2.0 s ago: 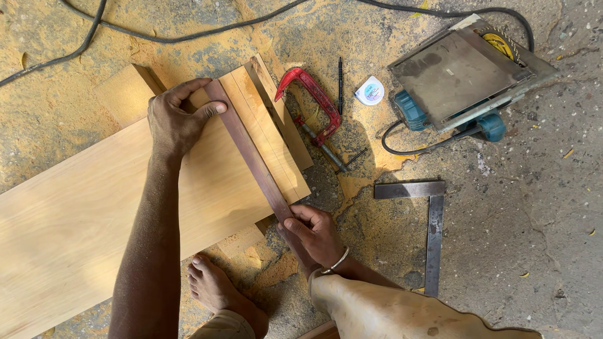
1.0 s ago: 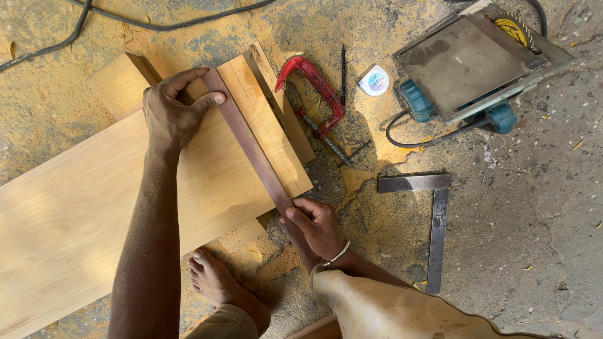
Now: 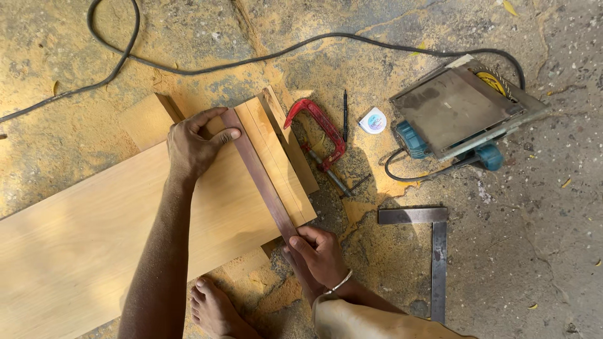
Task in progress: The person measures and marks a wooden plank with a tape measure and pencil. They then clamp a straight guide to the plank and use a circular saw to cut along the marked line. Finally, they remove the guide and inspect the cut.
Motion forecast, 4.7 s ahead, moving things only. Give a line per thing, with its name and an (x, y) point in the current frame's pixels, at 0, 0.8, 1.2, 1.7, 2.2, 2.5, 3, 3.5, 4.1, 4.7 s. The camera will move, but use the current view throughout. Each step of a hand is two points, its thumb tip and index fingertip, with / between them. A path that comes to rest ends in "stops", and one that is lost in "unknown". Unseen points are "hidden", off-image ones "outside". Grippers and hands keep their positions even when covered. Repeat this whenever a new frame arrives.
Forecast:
red C-clamp: (329, 132) (329, 132) (329, 132) (329, 132) (329, 132) (329, 132) (329, 132) (330, 125) (242, 34) (199, 85)
dark wooden guide strip: (272, 201) (273, 200) (273, 200) (272, 199) (273, 200) (274, 197) (278, 200) (279, 199) (285, 199) (287, 194)
left hand: (241, 136)/(223, 112) (239, 138)/(224, 113) (241, 136)/(226, 113) (240, 136)/(224, 112) (241, 137)/(213, 111) (253, 153)/(231, 126) (255, 159)/(235, 135) (253, 160)/(202, 87) (264, 158)/(199, 84) (266, 154)/(216, 90)
right hand: (292, 238)/(291, 241) (293, 238)/(291, 241) (293, 238)/(292, 241) (293, 238)/(292, 240) (294, 237)/(293, 240) (295, 235)/(293, 237) (330, 194)/(337, 195) (337, 166)/(342, 166) (248, 28)/(271, 32) (213, 95)/(222, 88)

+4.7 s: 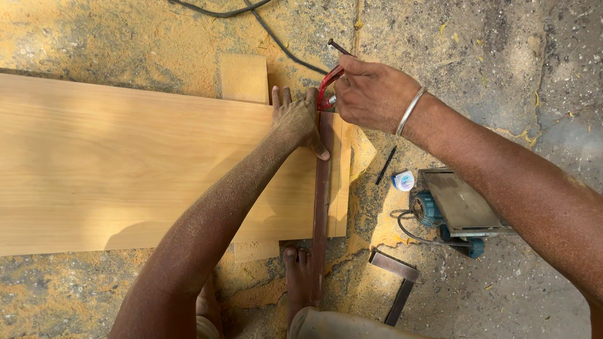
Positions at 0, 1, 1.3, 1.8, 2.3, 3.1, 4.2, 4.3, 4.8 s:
red C-clamp: (330, 80) (328, 79) (325, 77) (328, 78) (331, 76) (335, 74) (334, 82) (335, 82) (334, 92)
left hand: (324, 161)/(311, 86) (324, 160)/(326, 92) (325, 161)/(324, 94) (326, 160)/(325, 90) (325, 160)/(323, 93) (324, 160)/(321, 98) (321, 160)/(307, 96) (321, 160)/(301, 91) (318, 160)/(299, 71)
right hand: (356, 99)/(369, 100) (365, 86)/(369, 85) (355, 80)/(361, 77) (353, 80)/(360, 80) unknown

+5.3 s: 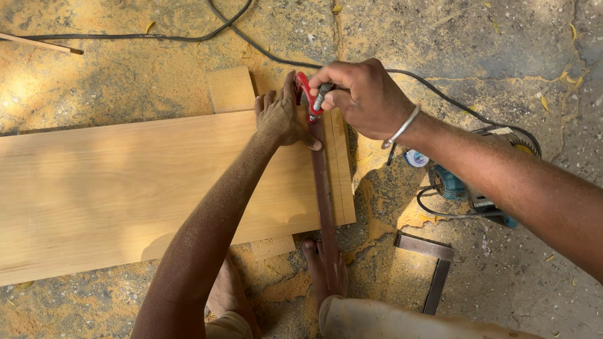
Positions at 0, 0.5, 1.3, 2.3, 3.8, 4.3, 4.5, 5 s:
red C-clamp: (310, 94) (325, 95) (285, 89) (287, 94) stops
dark wooden guide strip: (324, 202) (319, 194) (311, 177) (304, 171) stops
left hand: (318, 152)/(287, 69) (314, 149)/(286, 89) (302, 140)/(285, 93) (304, 122)/(298, 107) (305, 122)/(296, 106) (302, 122)/(292, 105) (307, 122)/(296, 107) (308, 123)/(295, 108)
right hand: (326, 93)/(316, 88) (340, 81)/(323, 75) (302, 176)/(317, 163) (294, 180)/(308, 166) stops

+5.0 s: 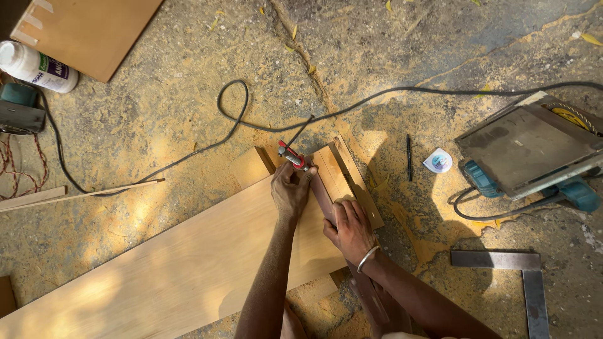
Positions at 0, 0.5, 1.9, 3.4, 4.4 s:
dark wooden guide strip: (331, 215) (330, 216) (343, 235) stops
left hand: (317, 171)/(305, 162) (313, 178)/(307, 160) (321, 190)/(311, 158) (323, 186)/(304, 143) (323, 184)/(312, 146)
right hand: (326, 223)/(335, 208) (326, 223)/(336, 207) (333, 220)/(341, 210) (311, 145)/(314, 132) (316, 169)/(288, 159)

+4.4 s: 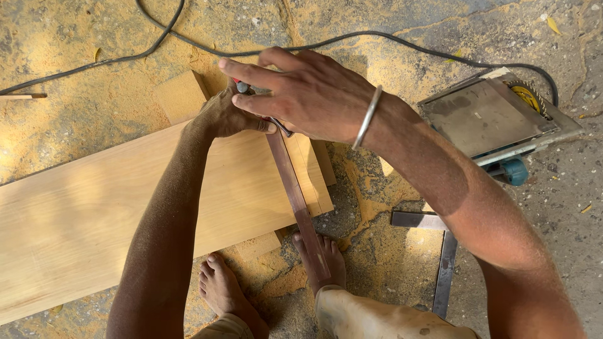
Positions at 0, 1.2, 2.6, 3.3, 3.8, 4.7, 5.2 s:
red C-clamp: (243, 90) (245, 99) (255, 103) (254, 102) (262, 103) stops
left hand: (276, 133)/(262, 83) (273, 138)/(260, 100) (266, 135)/(246, 100) (269, 133)/(233, 78) (294, 157)/(265, 150) (298, 154)/(274, 144) (298, 155)/(274, 145)
right hand: (279, 116)/(244, 99) (254, 123)/(222, 84) (248, 131)/(246, 96) (310, 103)/(301, 80) (311, 236)/(309, 232) (309, 219)/(304, 226) (310, 219)/(305, 227)

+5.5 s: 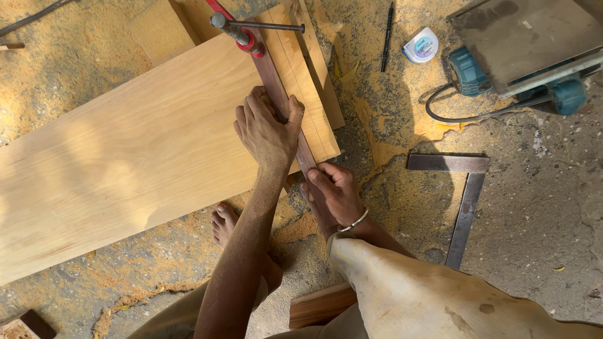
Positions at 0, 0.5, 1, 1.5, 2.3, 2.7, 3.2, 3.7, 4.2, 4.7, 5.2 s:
dark wooden guide strip: (302, 151) (300, 148) (295, 145) (297, 146) (297, 142) (304, 162) (307, 164) (307, 159) (308, 160) (310, 163) (307, 166)
left hand: (294, 100)/(265, 89) (301, 115)/(262, 91) (304, 170)/(266, 108) (304, 171)/(267, 109) (305, 174)/(270, 103) (303, 173)/(267, 99) (305, 171)/(268, 99) (310, 171)/(265, 90) (305, 168)/(266, 87) (306, 167)/(268, 86) (305, 162)/(260, 87)
right hand: (311, 173)/(308, 181) (313, 173)/(309, 183) (310, 173)/(305, 182) (309, 172)/(306, 182) (311, 173)/(309, 183) (344, 162)/(337, 162) (309, 188)/(314, 190) (306, 186)/(316, 184) (306, 184)/(312, 183) (557, 134)/(501, 114) (563, 53)/(539, 38)

